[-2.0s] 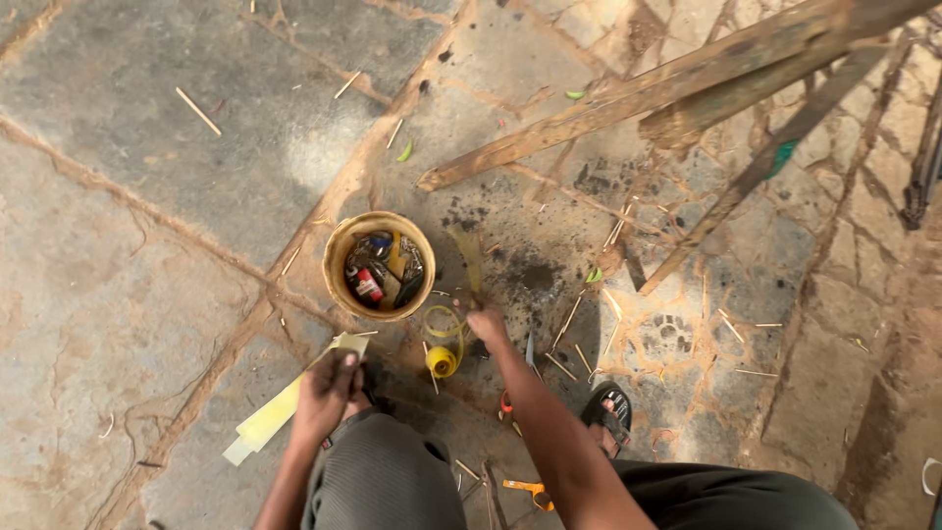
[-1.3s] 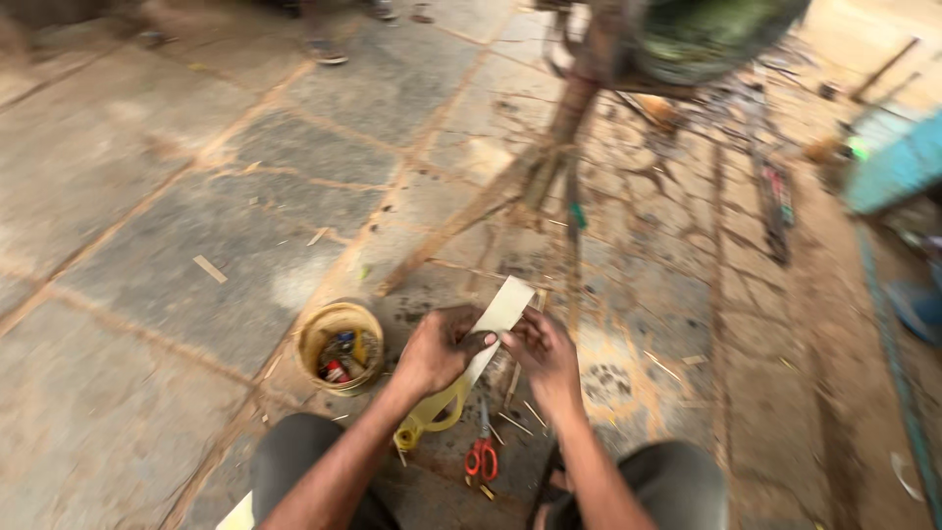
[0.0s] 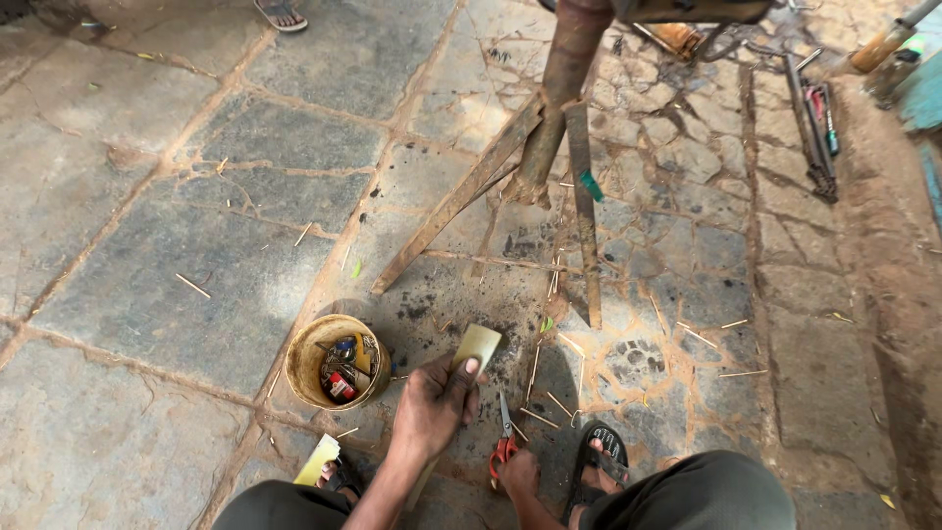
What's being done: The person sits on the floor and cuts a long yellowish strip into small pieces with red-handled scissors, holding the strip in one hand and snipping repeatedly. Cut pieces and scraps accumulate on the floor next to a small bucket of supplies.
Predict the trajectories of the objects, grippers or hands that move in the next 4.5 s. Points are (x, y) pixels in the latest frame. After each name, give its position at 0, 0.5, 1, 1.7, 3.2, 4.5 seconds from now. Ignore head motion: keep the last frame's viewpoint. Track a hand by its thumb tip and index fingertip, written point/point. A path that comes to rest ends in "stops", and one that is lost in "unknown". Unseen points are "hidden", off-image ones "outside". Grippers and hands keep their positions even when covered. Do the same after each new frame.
red-handled scissors: (505, 437) (514, 380) (531, 303) (484, 362) (490, 438) (516, 414)
long yellowish strip: (459, 383) (446, 421) (474, 441) (466, 413) (426, 390) (445, 417)
left hand: (474, 364)/(482, 386) (478, 346)/(482, 365) (511, 361)/(515, 381) (400, 293)/(421, 300) (406, 338)/(422, 325) (463, 363)/(476, 350)
right hand: (494, 456)/(507, 455) (507, 371)/(500, 368) (529, 340)/(528, 328) (472, 402)/(473, 391) (510, 471)/(504, 478) (512, 451)/(521, 453)

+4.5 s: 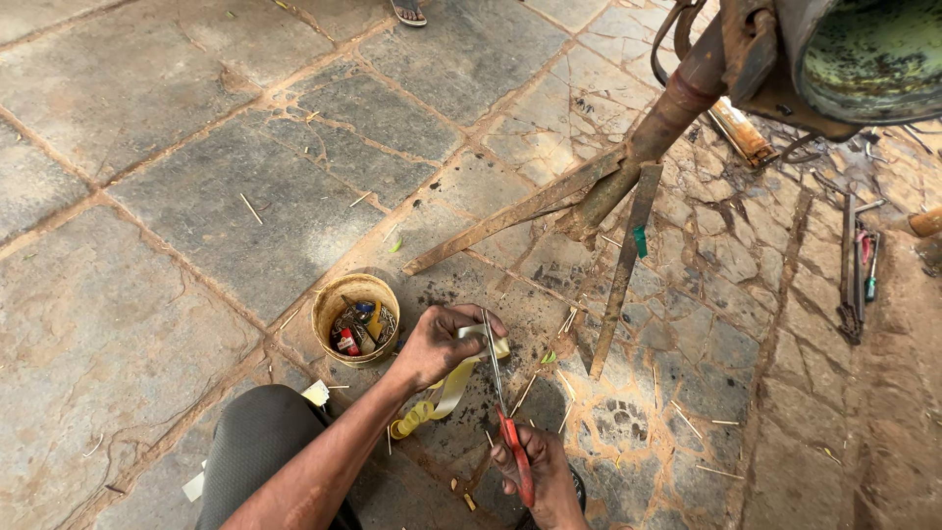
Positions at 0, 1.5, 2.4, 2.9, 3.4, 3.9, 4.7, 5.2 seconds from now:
red-handled scissors: (505, 417) (574, 359) (559, 349) (579, 340) (566, 348) (551, 352) (482, 383) (486, 391)
long yellowish strip: (450, 389) (488, 417) (463, 413) (466, 426) (447, 439) (465, 430) (450, 411) (476, 457)
cut yellowish strip piece: hidden (272, 422) (217, 456) stops
left hand: (482, 348)/(497, 341) (280, 388)/(266, 380) (335, 336)/(340, 326) (518, 378)/(521, 358) (518, 384)/(518, 401) (497, 342)/(505, 359) (393, 266)/(411, 267) (483, 446)/(488, 428)
right hand: (493, 446)/(498, 453) (546, 400)/(554, 386) (529, 382)/(532, 373) (537, 380)/(541, 366) (536, 376)/(539, 362) (508, 387)/(514, 370) (469, 417)/(471, 410) (505, 431)/(513, 427)

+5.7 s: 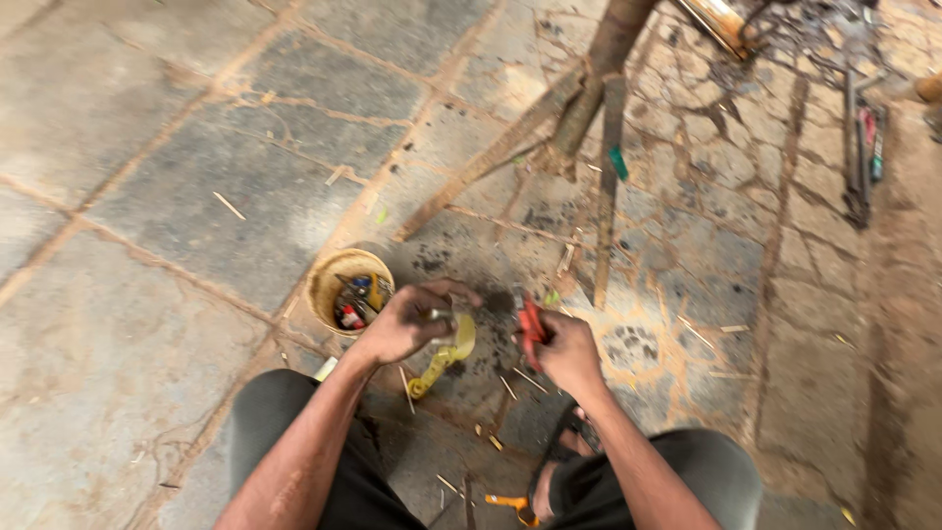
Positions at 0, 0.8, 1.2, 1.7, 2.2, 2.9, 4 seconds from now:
red-handled scissors: (528, 317) (482, 369) (485, 366) (483, 364) (486, 360) (513, 303) (573, 294)
long yellowish strip: (449, 353) (437, 343) (439, 342) (431, 340) (440, 353) (443, 385) (490, 364)
cut yellowish strip piece: hidden hidden hidden hidden hidden (421, 363) (265, 404)
left hand: (445, 332)/(450, 337) (425, 289)/(441, 282) (429, 290)/(447, 280) (433, 292)/(449, 283) (450, 309)/(466, 299) (459, 345)/(479, 338) (299, 357)/(301, 349)
right hand: (518, 345)/(517, 339) (488, 402)/(486, 406) (488, 402)/(487, 401) (486, 400)/(487, 401) (485, 395)/(491, 404) (499, 349)/(495, 329) (548, 333)/(555, 322)

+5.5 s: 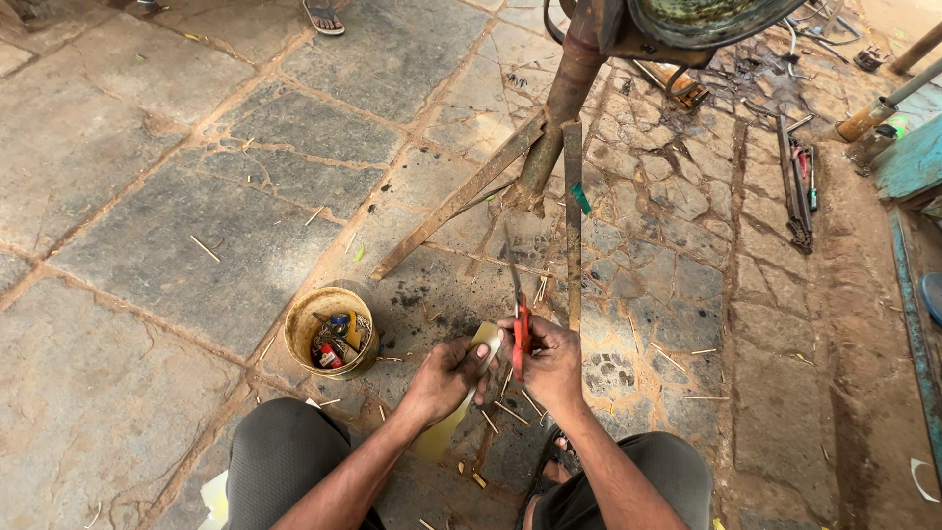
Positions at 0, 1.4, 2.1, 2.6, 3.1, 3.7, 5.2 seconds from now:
red-handled scissors: (520, 308) (460, 359) (466, 367) (492, 360) (463, 396) (465, 391) hidden
long yellowish strip: (449, 420) (424, 381) (453, 435) (401, 352) (426, 369) (418, 365) hidden
left hand: (487, 349)/(491, 370) (334, 260)/(353, 261) (465, 411)/(466, 401) (393, 312)/(401, 314) (409, 310)/(421, 313) (420, 316)/(432, 318) (273, 406)/(267, 408)
right hand: (501, 341)/(501, 327) (451, 396)/(452, 389) (484, 401)/(497, 400) (484, 391)/(484, 395) (469, 430)/(469, 438) (466, 426)/(472, 433) unknown

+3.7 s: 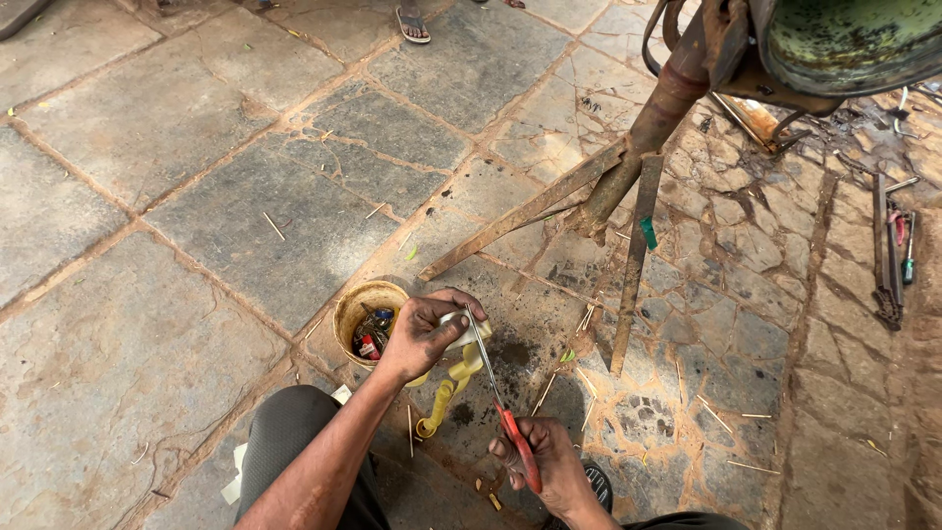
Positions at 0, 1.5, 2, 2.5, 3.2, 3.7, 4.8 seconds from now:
red-handled scissors: (500, 408) hidden (632, 358) (589, 343) (582, 337) (566, 337) (488, 369)
long yellowish strip: (461, 372) hidden (533, 426) (493, 398) (484, 420) (501, 399) (455, 384)
cut yellowish strip piece: hidden (288, 422) (273, 421) (247, 447) stops
left hand: (470, 324)/(482, 329) (311, 385)/(306, 385) (329, 398)/(330, 394) (418, 325)/(418, 319) (530, 372)/(535, 390) (525, 360)/(526, 390) (397, 257)/(413, 265)

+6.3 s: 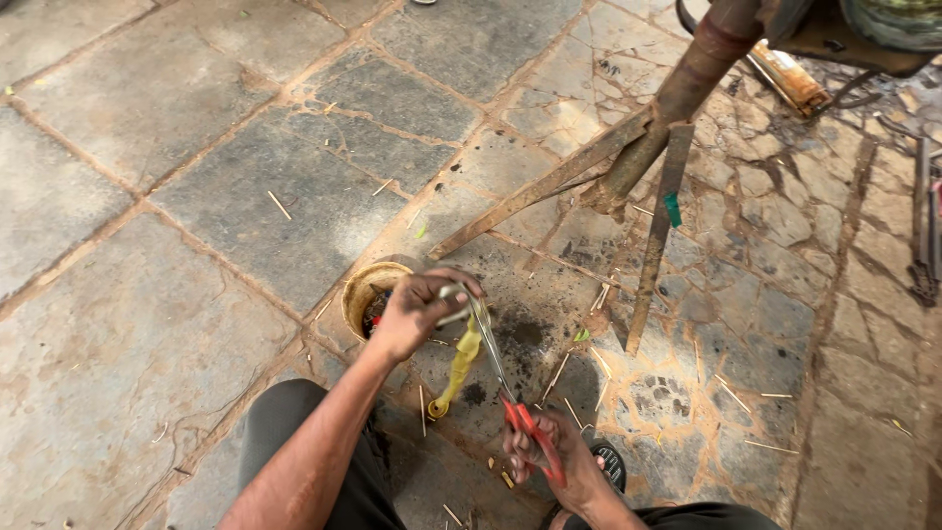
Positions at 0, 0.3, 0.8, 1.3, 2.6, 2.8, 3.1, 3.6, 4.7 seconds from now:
red-handled scissors: (511, 403) (514, 400) (515, 394) (529, 382) (579, 340) (635, 332) (684, 335) (599, 335) (641, 321)
long yellowish strip: (465, 350) (471, 355) (475, 365) (471, 388) (486, 377) (508, 354) (534, 362) (502, 386) (530, 380)
cut yellowish strip piece: hidden hidden hidden (430, 398) (311, 375) (327, 375) stops
left hand: (465, 297)/(476, 302) (482, 310)/(493, 316) (489, 322)/(502, 321) (492, 345)/(506, 337) (330, 388)/(332, 384) (310, 340)/(303, 342) (421, 318)/(428, 308) (546, 351)/(542, 338) (466, 304)/(455, 295)
right hand: (524, 428)/(514, 446) (511, 440)/(509, 441) (513, 426)/(512, 439) (539, 392)/(522, 401) (547, 370)/(550, 362) (589, 350)/(600, 346) (623, 349)/(631, 342) (563, 370)/(567, 356) (609, 349)/(614, 342)

